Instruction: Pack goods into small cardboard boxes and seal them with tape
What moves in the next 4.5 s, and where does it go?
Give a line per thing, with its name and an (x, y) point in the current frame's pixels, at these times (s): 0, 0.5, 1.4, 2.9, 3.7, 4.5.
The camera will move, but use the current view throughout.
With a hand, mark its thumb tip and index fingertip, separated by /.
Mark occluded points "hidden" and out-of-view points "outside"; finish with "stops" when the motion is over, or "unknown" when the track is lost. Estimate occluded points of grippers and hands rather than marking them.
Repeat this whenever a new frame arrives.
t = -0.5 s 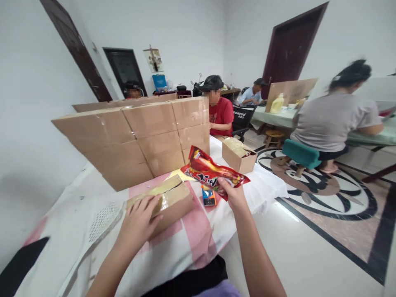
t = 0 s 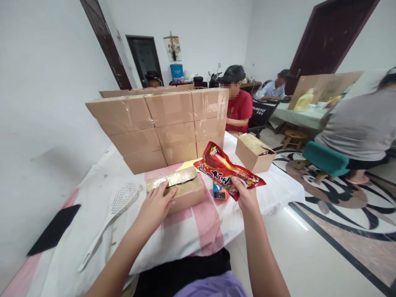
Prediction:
red snack packet: (227, 171) (226, 172) (172, 175) (186, 179) (186, 179) hidden
left hand: (170, 199)/(176, 188) (163, 198)/(167, 192) (145, 165)/(160, 169) (177, 175)/(177, 177) (170, 181)/(174, 168) (180, 198)/(184, 183)
right hand: (232, 176)/(233, 170) (231, 177)/(233, 171) (179, 176)/(179, 169) (197, 168)/(196, 161) (199, 166)/(193, 171) (214, 177)/(213, 177)

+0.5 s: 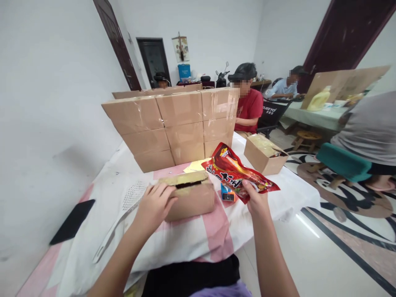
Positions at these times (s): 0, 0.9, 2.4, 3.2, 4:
small taped cardboard box: (186, 196) (181, 191) (189, 185) (191, 186) (192, 190)
red snack packet: (237, 173) (182, 175) (196, 179) (196, 179) hidden
left hand: (173, 197)/(176, 191) (156, 164)/(170, 169) (185, 174)/(186, 177) (179, 180)/(183, 168) (189, 198)/(193, 183)
right hand: (242, 179)/(244, 173) (189, 176)/(188, 169) (206, 168)/(205, 162) (208, 167)/(201, 171) (222, 178)/(221, 178)

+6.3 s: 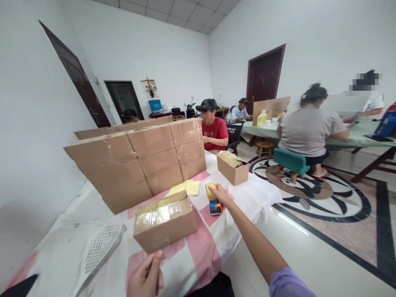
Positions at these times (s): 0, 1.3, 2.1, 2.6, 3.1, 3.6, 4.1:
small taped cardboard box: (233, 167) (233, 167) (233, 167) (233, 167) (233, 167) (233, 167) (226, 158)
small taped cardboard box: (165, 222) (165, 222) (165, 218) (164, 217) (163, 217) (258, 187) (258, 181)
left hand: (163, 249)/(165, 259) (148, 230)/(141, 218) (166, 233)/(161, 219) (158, 240)/(152, 227) (134, 225)/(137, 222) (225, 167)/(227, 167) (233, 167)/(236, 160)
right hand: (208, 184)/(212, 187) (158, 191)/(161, 197) (163, 198)/(173, 198) (179, 192)/(179, 185) (181, 231)/(190, 189) (262, 205)/(289, 185) (259, 191)/(281, 178)

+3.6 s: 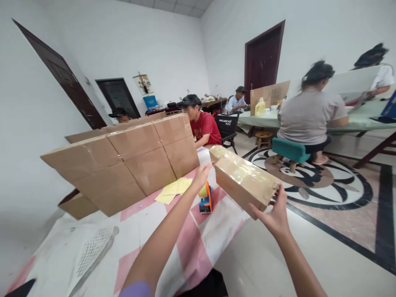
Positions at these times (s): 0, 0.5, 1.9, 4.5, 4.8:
small taped cardboard box: (218, 153) (217, 153) hidden (203, 151) (203, 151)
small taped cardboard box: (246, 183) (249, 176) hidden (219, 157) (219, 157)
small cardboard box with worn flaps: (77, 205) (77, 205) (59, 200) (137, 236) (136, 234)
left hand: (211, 164)/(215, 164) (225, 162)/(228, 155) (47, 211)/(45, 212) unknown
right hand: (248, 203)/(277, 180) (250, 186)/(274, 171) (67, 211)/(80, 195) (135, 296)/(134, 262) (142, 288)/(137, 262)

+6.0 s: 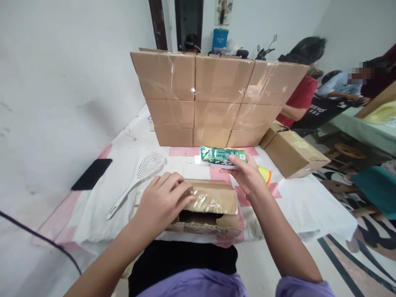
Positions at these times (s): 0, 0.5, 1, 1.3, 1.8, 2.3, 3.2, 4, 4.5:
small cardboard box with worn flaps: (195, 207) (199, 202) (200, 207) (200, 205) (205, 207) (206, 206) (201, 201) (208, 197) (209, 187)
green drink carton: (223, 157) (231, 164) (205, 195) (213, 190) (202, 194) (205, 197) (204, 194) hidden hidden
orange and blue tape dispenser: (265, 176) (265, 176) (265, 176) (265, 176) (265, 176) (265, 176) (265, 176) (260, 184) (265, 192)
left hand: (192, 193)/(190, 189) (188, 200)/(187, 185) (189, 195)/(193, 167) (192, 192)/(189, 164) (185, 172)/(186, 174) (183, 174)/(188, 169) (174, 217)/(184, 188) (193, 204)/(193, 188) (195, 189)/(198, 179)
right hand: (229, 155)/(232, 152) (237, 168)/(237, 154) (214, 206)/(205, 193) (219, 202)/(211, 190) (208, 204)/(203, 198) (216, 209)/(209, 193) (233, 202)/(225, 185) (266, 178)/(270, 175) (264, 184)/(259, 186)

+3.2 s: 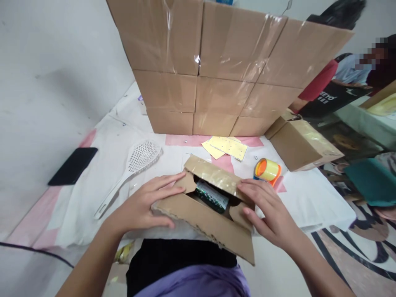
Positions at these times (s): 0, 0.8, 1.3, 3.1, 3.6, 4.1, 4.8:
small cardboard box with worn flaps: (209, 206) (214, 197) (216, 185) (216, 190) (216, 190) (216, 190) (212, 185)
orange and blue tape dispenser: (267, 173) (266, 178) (268, 186) (300, 187) (283, 183) stops
left hand: (176, 225)/(187, 188) (197, 205)/(197, 187) (199, 188)/(202, 176) (210, 223)/(209, 218) (225, 220)/(223, 210) (203, 227)/(192, 197) (211, 201)/(214, 185)
right hand: (246, 206)/(238, 187) (277, 174)/(279, 169) (275, 181)/(268, 181) (319, 186)/(291, 186) (267, 200)/(260, 190) (278, 200)/(270, 204) (220, 161)/(224, 168)

